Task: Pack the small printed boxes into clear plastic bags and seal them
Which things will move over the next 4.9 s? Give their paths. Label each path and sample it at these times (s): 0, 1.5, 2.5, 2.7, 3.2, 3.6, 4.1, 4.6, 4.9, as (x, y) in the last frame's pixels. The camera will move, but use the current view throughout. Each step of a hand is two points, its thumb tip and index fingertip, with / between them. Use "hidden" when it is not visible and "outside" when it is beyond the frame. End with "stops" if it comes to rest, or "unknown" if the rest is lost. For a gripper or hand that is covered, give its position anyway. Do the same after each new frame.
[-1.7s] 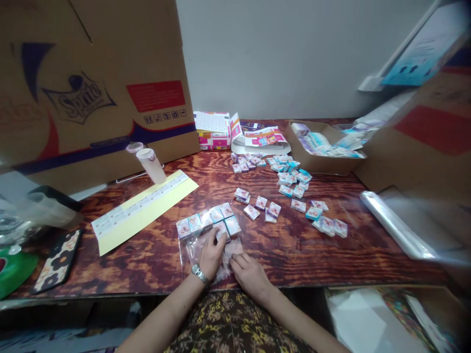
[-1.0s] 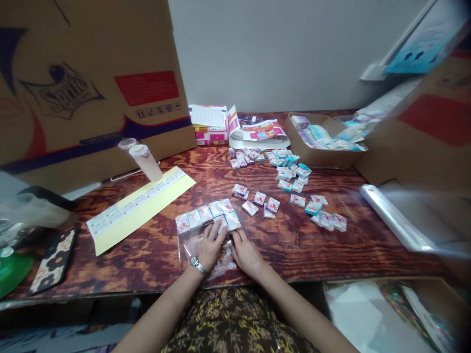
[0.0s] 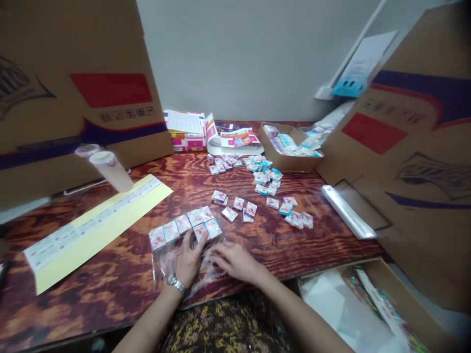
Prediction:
stack of small teal and white boxes: hidden (263, 180) (259, 192) (248, 230) (248, 232) (247, 234) stops
right hand: (220, 251)/(215, 245) (259, 191)/(256, 181) (259, 201)/(254, 188) (251, 240)/(243, 222) (253, 234)/(248, 215) (250, 242)/(240, 231) (243, 241)/(242, 221) stops

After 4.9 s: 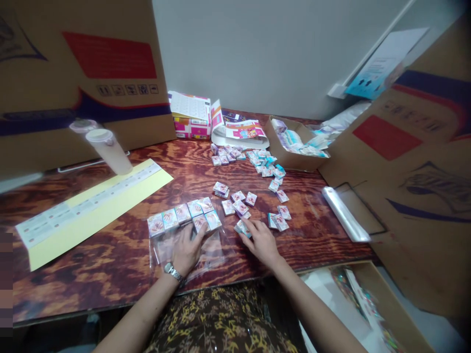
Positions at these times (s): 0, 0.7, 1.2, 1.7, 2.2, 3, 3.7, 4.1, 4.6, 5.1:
stack of small teal and white boxes: (244, 228) (244, 228) (245, 229) (245, 229) (194, 251) (188, 240) (191, 227) stops
stack of small purple and white boxes: (280, 223) (280, 223) (280, 223) (280, 223) (280, 223) (280, 223) (280, 223) (280, 223) (285, 210) (282, 192)
left hand: (199, 239)/(206, 224) (199, 240)/(206, 224) (197, 245)/(199, 226) (189, 258)/(188, 237) (179, 258)/(182, 237) (186, 252)/(191, 235) (189, 238)/(194, 227) (193, 236)/(196, 222) (192, 234)/(193, 223) (189, 237)/(194, 224)
right hand: (244, 234)/(243, 217) (245, 238)/(242, 221) (251, 239)/(248, 224) (249, 240)/(247, 226) (198, 266)/(191, 249) (207, 263)/(199, 253) (207, 263)/(202, 259) (228, 255)/(221, 246) (284, 209)/(288, 201) (283, 195)/(284, 184)

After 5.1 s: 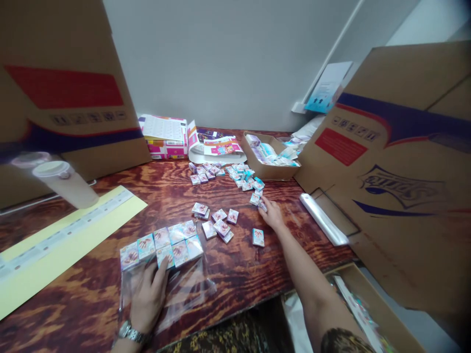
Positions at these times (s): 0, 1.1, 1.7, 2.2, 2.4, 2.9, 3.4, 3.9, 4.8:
stack of small purple and white boxes: (262, 205) (233, 258) (236, 259) (159, 298) (148, 292) (148, 291) (145, 273) (151, 264) (150, 266)
left hand: (163, 274)/(167, 258) (166, 274)/(167, 259) (163, 279)/(163, 259) (135, 312)/(141, 279) (133, 317)/(140, 282) (149, 312)/(151, 283) (147, 291)/(151, 264) (147, 284)/(157, 257) (150, 285)/(157, 261)
right hand: (262, 209)/(262, 198) (238, 267)/(234, 251) (236, 271)/(235, 252) (164, 316)/(153, 291) (154, 301)/(143, 282) (167, 304)/(161, 293) (172, 301)/(166, 297) (168, 307)/(167, 305) (253, 237)/(250, 221)

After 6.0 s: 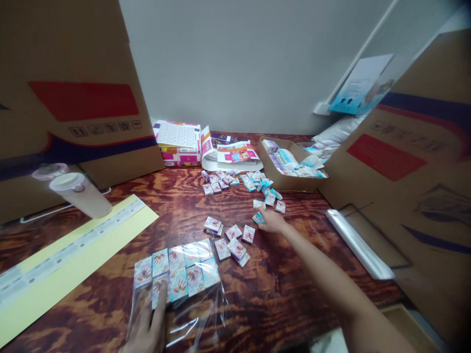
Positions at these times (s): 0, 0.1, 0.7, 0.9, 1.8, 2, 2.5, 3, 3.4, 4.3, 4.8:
stack of small teal and white boxes: (259, 219) (261, 227) (263, 240) (258, 268) (262, 274) (262, 273) (262, 274) outside outside (138, 349) (135, 349)
left hand: (164, 324)/(165, 287) (162, 323)/(165, 287) (162, 316)/(167, 288) (162, 315)/(165, 287) (165, 315)/(166, 288) (165, 315)/(166, 288) (162, 318)/(162, 289) outside/(140, 339) outside/(136, 324) outside/(131, 331) outside/(121, 343)
right hand: (260, 224)/(257, 211) (261, 232)/(259, 218) (262, 246)/(258, 226) (257, 271)/(253, 247) (266, 285)/(261, 267) (268, 284)/(264, 267) (264, 287)/(263, 268) outside/(197, 352) outside outside/(135, 336) outside/(136, 333)

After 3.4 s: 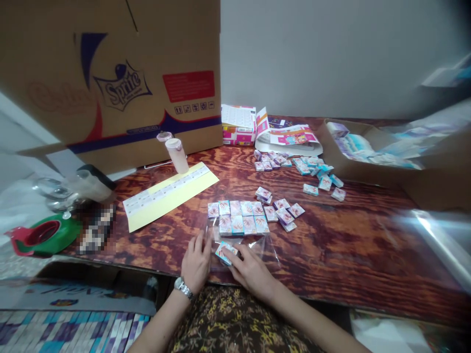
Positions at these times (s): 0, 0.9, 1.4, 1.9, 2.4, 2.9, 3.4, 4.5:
stack of small teal and white boxes: (225, 253) (220, 242) (218, 242) (219, 244) (218, 245) (217, 246) (219, 246) (216, 241)
left hand: (207, 251)/(213, 235) (208, 256)/(212, 236) (212, 259)/(207, 239) (214, 260)/(205, 240) (211, 258)/(207, 237) (208, 247)/(210, 244) (213, 248)/(216, 237) (212, 247)/(214, 247)
right hand: (234, 264)/(223, 249) (225, 252)/(216, 236) (221, 252)/(216, 236) (225, 257)/(219, 238) (231, 254)/(219, 242) (229, 255)/(218, 242) (229, 255)/(218, 242) (224, 255)/(216, 243)

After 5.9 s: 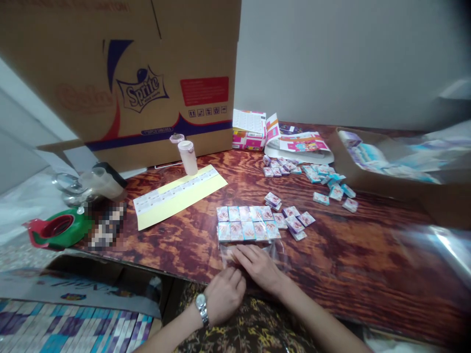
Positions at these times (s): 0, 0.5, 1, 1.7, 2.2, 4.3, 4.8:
clear plastic bag of small boxes: (249, 233) (247, 230) (246, 232) (245, 224) (249, 217) (248, 213) (249, 211)
stack of small pink-printed boxes: (261, 230) (259, 227) (259, 228) (257, 220) (260, 213) stops
stack of small teal and white boxes: (248, 230) (246, 226) (246, 229) (245, 222) (249, 215) stops
stack of small purple and white boxes: (236, 230) (235, 228) (235, 230) (235, 224) (239, 217) stops
stack of small teal and white boxes: (224, 231) (223, 229) (223, 231) (223, 227) (229, 220) stops
left hand: (242, 286)/(246, 278) (248, 288)/(246, 270) (271, 289)/(267, 264) (227, 250)/(216, 239) (229, 239)/(226, 245) (241, 247)/(247, 237) (242, 242)/(245, 238)
right hand: (241, 258)/(231, 249) (231, 247)/(225, 245) (260, 250)/(255, 249) (251, 241)/(251, 238) (242, 242)/(240, 240) unknown

